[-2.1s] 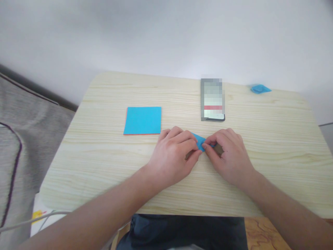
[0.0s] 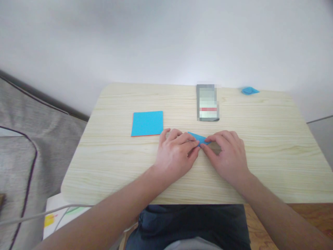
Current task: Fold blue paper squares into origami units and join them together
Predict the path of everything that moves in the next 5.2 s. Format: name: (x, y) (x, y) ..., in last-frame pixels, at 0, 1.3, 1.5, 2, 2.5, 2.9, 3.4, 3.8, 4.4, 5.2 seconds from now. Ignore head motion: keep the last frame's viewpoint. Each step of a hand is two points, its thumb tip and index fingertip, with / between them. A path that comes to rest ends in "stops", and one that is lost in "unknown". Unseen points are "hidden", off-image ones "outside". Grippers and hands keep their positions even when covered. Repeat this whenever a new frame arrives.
folded blue paper triangle: (199, 140) (200, 139) (200, 139) (205, 138) (232, 101) (235, 44) (251, 18) (268, 17) outside outside
left hand: (199, 147)/(200, 145) (197, 146)/(199, 142) (196, 145)/(196, 136) (198, 144)/(204, 137) (234, 92)/(228, 87) (243, 18)/(247, 8) (260, 6)/(266, 10) outside unknown
right hand: (204, 145)/(207, 142) (205, 141)/(204, 137) (205, 141)/(205, 141) (206, 144)/(212, 135) (236, 96)/(237, 104) (233, 56)/(236, 61) (262, 24)/(264, 20) (267, 54)/(276, 27) (298, 18)/outside (284, 35)/outside

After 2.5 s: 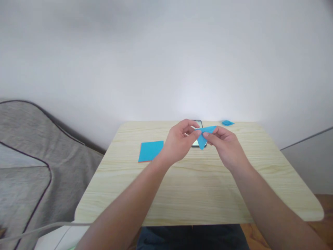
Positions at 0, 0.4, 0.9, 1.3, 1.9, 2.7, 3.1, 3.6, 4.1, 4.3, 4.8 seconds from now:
folded blue paper triangle: (203, 136) (197, 111) (198, 108) (201, 111) (200, 107) (200, 107) (201, 105) (203, 106) (203, 105) (202, 103) (200, 104)
left hand: (202, 132)/(200, 129) (197, 105)/(198, 101) (198, 106)/(202, 106) (200, 108)/(201, 108) (205, 117)/(202, 105) (206, 112)/(201, 104) (205, 116)/(201, 104) (209, 116)/(202, 102) (211, 110)/(204, 102) (212, 110)/(203, 101) (210, 110)/(205, 103)
right hand: (204, 134)/(207, 137) (198, 115)/(200, 117) (202, 110)/(204, 107) (206, 120)/(206, 112) (209, 113)/(208, 109) (207, 117)/(208, 108) (208, 114)/(210, 106) (212, 112)/(212, 107) (213, 110)/(213, 106) (212, 111)/(213, 106) (210, 112)/(210, 108)

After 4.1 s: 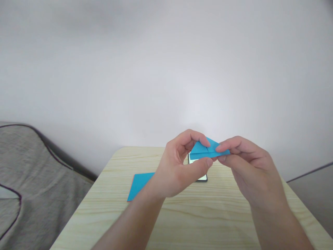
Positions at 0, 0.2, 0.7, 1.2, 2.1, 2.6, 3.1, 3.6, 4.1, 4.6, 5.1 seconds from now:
left hand: (218, 160)/(209, 148) (219, 161)/(208, 146) (216, 157)/(210, 147) (213, 156)/(208, 146) (216, 154)/(209, 149) (216, 154)/(209, 150) (219, 157)/(208, 151) (216, 152)/(208, 151) (208, 146)/(207, 149) (223, 165)/(210, 149) (214, 156)/(205, 153)
right hand: (220, 154)/(220, 151) (218, 156)/(219, 152) (216, 156)/(216, 153) (215, 157)/(214, 153) (221, 155)/(215, 150) (223, 152)/(217, 142) (226, 152)/(219, 146) (221, 155)/(218, 147) (215, 162)/(218, 148) (218, 156)/(220, 150) (217, 159)/(219, 152)

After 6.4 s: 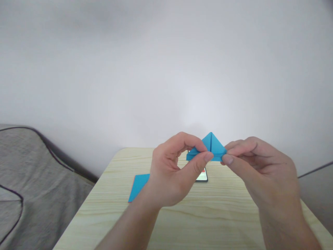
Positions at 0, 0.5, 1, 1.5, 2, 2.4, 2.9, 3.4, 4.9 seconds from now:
folded blue paper triangle: (211, 148) (216, 151) (214, 152) (211, 154) (211, 152) (218, 150) (223, 149) (226, 151) (220, 158)
left hand: (212, 159)/(206, 155) (211, 163)/(209, 158) (207, 155)/(206, 157) (216, 160)/(209, 154) (210, 156)/(205, 151) (215, 161)/(214, 154) (215, 161)/(208, 159) (211, 159)/(207, 155) (220, 160)/(215, 161)
right hand: (222, 157)/(229, 156) (219, 161)/(228, 162) (223, 163)/(224, 145) (220, 167)/(222, 160) (226, 161)/(227, 159) (221, 160)/(222, 153) (219, 158)/(225, 156) (221, 157)/(230, 157) (224, 161)/(226, 149)

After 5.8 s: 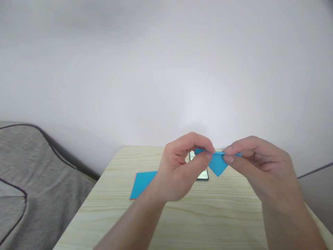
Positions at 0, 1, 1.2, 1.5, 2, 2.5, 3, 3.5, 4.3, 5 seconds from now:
folded blue paper triangle: (218, 161) (216, 154) (215, 153) (216, 153) (213, 150) (215, 152) (212, 150) (213, 150) (211, 152) (210, 156)
left hand: (212, 154)/(214, 155) (204, 147)/(206, 148) (204, 146)/(205, 147) (204, 148)/(210, 151) (203, 150)/(208, 152) (214, 148)/(212, 151) (211, 147)/(209, 148) (212, 148)/(209, 149) (210, 147)/(208, 149) (212, 149)/(208, 154)
right hand: (224, 156)/(228, 155) (229, 147)/(233, 149) (229, 146)/(231, 147) (225, 147)/(221, 144) (221, 147)/(220, 146) (221, 149)/(220, 148) (226, 148)/(223, 145) (228, 144)/(224, 145) (227, 150)/(227, 146) (221, 158)/(219, 152)

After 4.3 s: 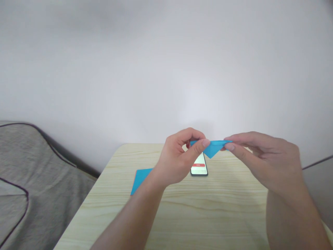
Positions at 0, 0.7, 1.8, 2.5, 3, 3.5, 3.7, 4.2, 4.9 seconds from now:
folded blue paper triangle: (212, 147) (210, 151) (210, 148) (208, 151) (209, 153) (207, 153) (207, 153) (206, 151) (208, 147)
left hand: (210, 142)/(208, 145) (212, 144)/(208, 149) (208, 143)/(206, 146) (216, 148)/(213, 152) (216, 148)/(212, 153) (219, 153)/(218, 157) (220, 152)/(218, 156) (218, 152)/(220, 155) (215, 150)/(216, 150)
right hand: (227, 145)/(227, 141) (222, 153)/(219, 147) (227, 146)/(226, 141) (224, 152)/(223, 144) (226, 151)/(224, 146) (225, 150)/(227, 147) (225, 149)/(228, 148) (224, 151)/(224, 148) (227, 149)/(227, 150)

